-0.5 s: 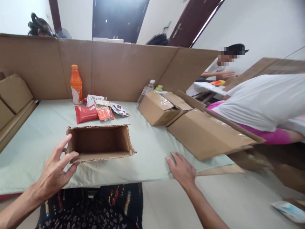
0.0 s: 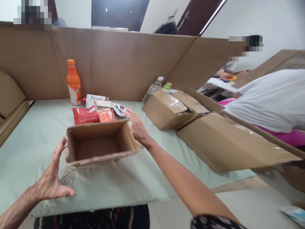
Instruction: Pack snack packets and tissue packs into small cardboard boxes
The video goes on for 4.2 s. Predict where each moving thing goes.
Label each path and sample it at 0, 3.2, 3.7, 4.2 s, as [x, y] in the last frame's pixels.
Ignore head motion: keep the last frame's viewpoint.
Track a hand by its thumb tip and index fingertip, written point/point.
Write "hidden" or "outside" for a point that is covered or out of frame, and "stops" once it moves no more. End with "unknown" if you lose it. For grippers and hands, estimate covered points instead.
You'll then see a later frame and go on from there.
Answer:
small open cardboard box: [102, 144] hidden [92, 145] [100, 148]
white Super Meal packet: [120, 110] [121, 111] [137, 124] [132, 133]
right hand: [119, 124]/[119, 113] [119, 116]/[121, 113] [143, 127]/[142, 128] [140, 136]/[137, 135]

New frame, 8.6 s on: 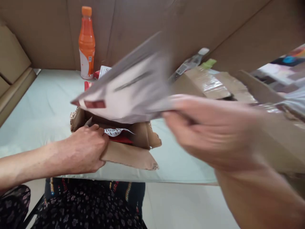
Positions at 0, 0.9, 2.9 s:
small open cardboard box: [114, 141] [112, 122] [164, 124]
white Super Meal packet: [131, 86] [107, 121] hidden
right hand: [165, 112]/[147, 115] [165, 120]/[149, 116] [178, 154]/[189, 132]

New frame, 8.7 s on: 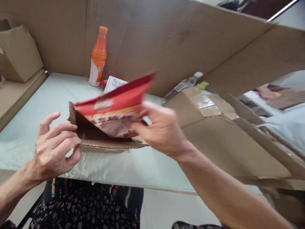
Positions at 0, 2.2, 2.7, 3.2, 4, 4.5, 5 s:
small cardboard box with clear tape: [106, 132] [105, 130] [105, 131] [105, 131] [114, 137] [106, 138] [115, 124]
white Super Meal packet: hidden [144, 101] [115, 132] [122, 123] [122, 123] hidden hidden
red snack packet: [117, 109] [122, 138] [117, 136] [112, 133] [112, 133] hidden hidden
left hand: [78, 140]/[80, 146] [110, 150]/[134, 142] unknown
right hand: [129, 117]/[126, 118] [151, 121]/[155, 130] [129, 134]/[123, 137] [147, 142]/[142, 134] [140, 109]/[137, 115] [135, 164]/[134, 134] [145, 145]/[150, 123]

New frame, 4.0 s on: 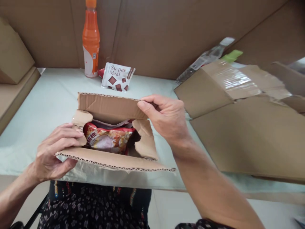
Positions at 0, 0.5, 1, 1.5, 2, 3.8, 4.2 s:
small cardboard box with clear tape: [114, 134] [109, 132] [130, 115] [189, 82] [183, 88] stops
small cardboard box with notched flaps: [14, 52] hidden hidden hidden hidden [58, 109] [87, 145]
left hand: [76, 150]/[81, 145] [75, 137]/[85, 122] [108, 111]/[115, 91] [167, 108]/[169, 92] [146, 95]/[150, 80] [38, 127]/[41, 129] [61, 148]/[69, 147]
right hand: [137, 102]/[135, 110] [133, 168]/[130, 134] [147, 143]/[152, 116] [187, 93]/[212, 80] [156, 127]/[156, 120] [150, 133]/[148, 129] [150, 131]/[147, 127]

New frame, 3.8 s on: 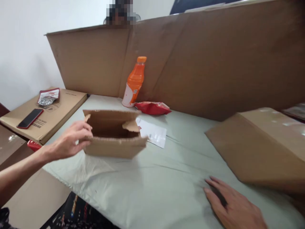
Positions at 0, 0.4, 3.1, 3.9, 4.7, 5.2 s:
small cardboard box with notched flaps: [114, 135] [137, 171] [139, 151] [152, 189] [143, 158] [139, 145]
white Super Meal packet: [152, 132] [152, 132] [152, 132] [152, 132] [148, 123] [227, 89]
red snack packet: [152, 108] [152, 108] [141, 151] [136, 160] stops
left hand: [87, 139]/[88, 142] [101, 165]/[108, 167] [113, 164]/[111, 126] [106, 186]/[114, 147] unknown
right hand: [203, 188]/[199, 181] [202, 185]/[196, 177] [165, 156]/[165, 166] [180, 140]/[175, 141] [148, 131]/[147, 131] [228, 105]/[207, 103]

